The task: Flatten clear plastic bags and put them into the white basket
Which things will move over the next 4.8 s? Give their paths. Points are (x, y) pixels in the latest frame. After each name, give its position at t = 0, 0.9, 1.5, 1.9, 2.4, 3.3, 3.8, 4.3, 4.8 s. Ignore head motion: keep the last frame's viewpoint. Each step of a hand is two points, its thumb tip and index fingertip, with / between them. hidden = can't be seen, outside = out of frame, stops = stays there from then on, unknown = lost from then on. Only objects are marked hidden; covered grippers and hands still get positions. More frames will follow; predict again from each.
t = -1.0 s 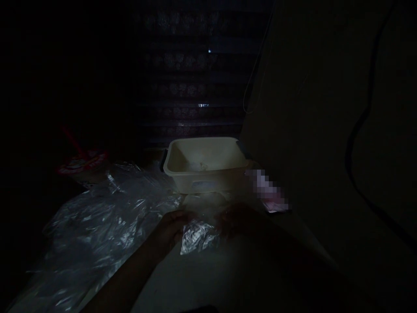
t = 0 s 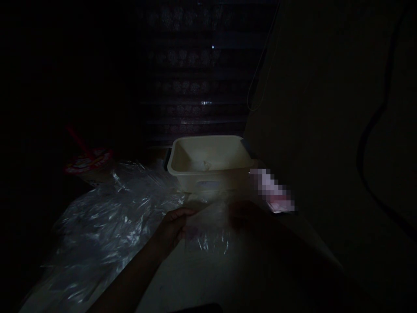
clear plastic bag: (208, 226) (212, 221) (213, 220) (214, 223) (215, 218) (211, 219) (211, 217) (214, 217) (216, 216)
left hand: (193, 219)/(195, 217) (195, 218)/(193, 210) (194, 217)/(192, 207) (195, 214)/(197, 211) (198, 219)/(202, 204) (199, 230)/(202, 211) (202, 228)/(199, 208) stops
right hand: (230, 212)/(226, 219) (232, 212)/(229, 192) (231, 207)/(227, 203) (230, 210)/(227, 206) (238, 202)/(232, 199) (193, 244)/(193, 212) (212, 233)/(212, 208) (226, 225)/(227, 204) (237, 205)/(230, 202)

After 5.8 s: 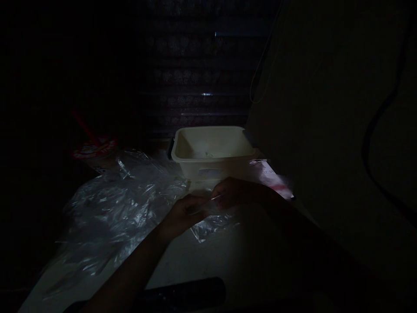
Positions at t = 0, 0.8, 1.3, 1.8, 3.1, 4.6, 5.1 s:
clear plastic bag: (212, 217) (208, 207) (208, 209) (209, 214) (211, 213) (211, 207) (214, 206)
left hand: (207, 213)/(209, 205) (205, 204)/(208, 196) (206, 205)/(210, 197) (207, 205)/(210, 200) (199, 209)/(204, 207) (209, 224)/(211, 201) (211, 219)/(210, 200)
right hand: (218, 209)/(210, 205) (217, 199)/(227, 210) (217, 198)/(228, 208) (213, 205)/(217, 212) (220, 197)/(218, 202) (211, 227)/(210, 202) (218, 223)/(219, 200)

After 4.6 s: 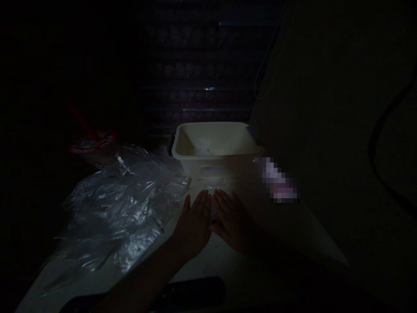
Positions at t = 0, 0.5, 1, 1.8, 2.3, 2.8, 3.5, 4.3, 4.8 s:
clear plastic bag: (212, 205) (215, 204) (216, 204) (215, 209) (212, 204) (207, 130) (199, 154) stops
left hand: (210, 223)/(212, 199) (212, 218)/(211, 198) (214, 219)/(211, 195) (207, 203)/(208, 206) (208, 203)/(206, 211) (176, 143)/(174, 139) (181, 153)/(185, 150) stops
right hand: (212, 226)/(211, 200) (219, 222)/(220, 198) (225, 203)/(219, 193) (217, 202)/(217, 203) (218, 193)/(229, 200) (222, 122)/(230, 133) (200, 144)/(200, 147) unknown

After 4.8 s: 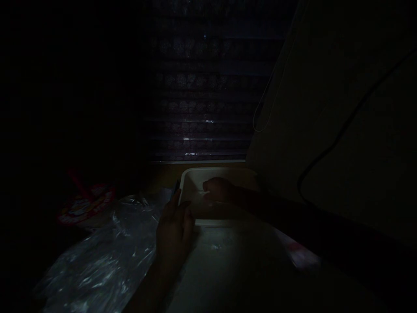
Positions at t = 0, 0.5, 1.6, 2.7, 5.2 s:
clear plastic bag: (205, 201) (202, 204) (203, 203) hidden (213, 207)
clear plastic bag: hidden hidden hidden (167, 262) (226, 299)
left hand: (188, 212)/(192, 202) (189, 212)/(194, 200) (189, 212)/(193, 201) (154, 292)/(162, 272) (160, 303)/(158, 259)
right hand: (205, 198)/(205, 193) (199, 208)/(196, 204) (205, 199)/(194, 199) (195, 269)/(186, 259) unknown

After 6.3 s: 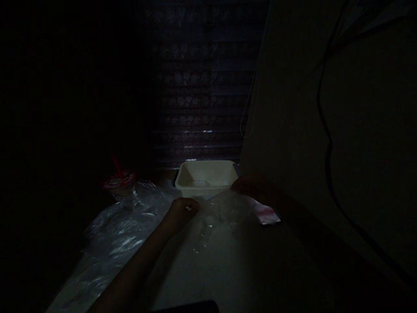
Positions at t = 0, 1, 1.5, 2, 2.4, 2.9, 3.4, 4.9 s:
clear plastic bag: (218, 217) (214, 247) (214, 251) stops
left hand: (198, 208)/(199, 212) (215, 274)/(217, 244) (223, 298)/(216, 255) (236, 291)/(228, 253) (237, 296)/(229, 254) (237, 298)/(229, 255) (236, 304)/(230, 259) (234, 312)/(230, 267)
right hand: (236, 186)/(232, 191) outside/(227, 291) (263, 272)/(253, 247) (248, 287)/(234, 264) (254, 259)/(246, 235) (239, 274)/(225, 247) (236, 242)/(228, 225) (225, 238)/(217, 221)

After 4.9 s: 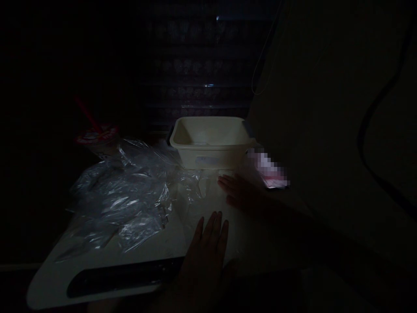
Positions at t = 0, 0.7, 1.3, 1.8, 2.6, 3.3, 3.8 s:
clear plastic bag: (212, 213) (212, 213) (212, 214) (212, 213) (213, 218) (214, 221) (210, 222)
left hand: (232, 262)/(231, 226) (238, 271)/(235, 233) (235, 265)/(238, 237) (227, 249)/(226, 214) (245, 277)/(257, 258) (250, 270)/(258, 250) (262, 277)/(262, 259)
right hand: (226, 200)/(218, 184) (218, 193)/(209, 180) (204, 209)/(192, 193) (231, 204)/(222, 191) (254, 201)/(250, 194) (249, 194)/(245, 191) (225, 199)/(220, 196)

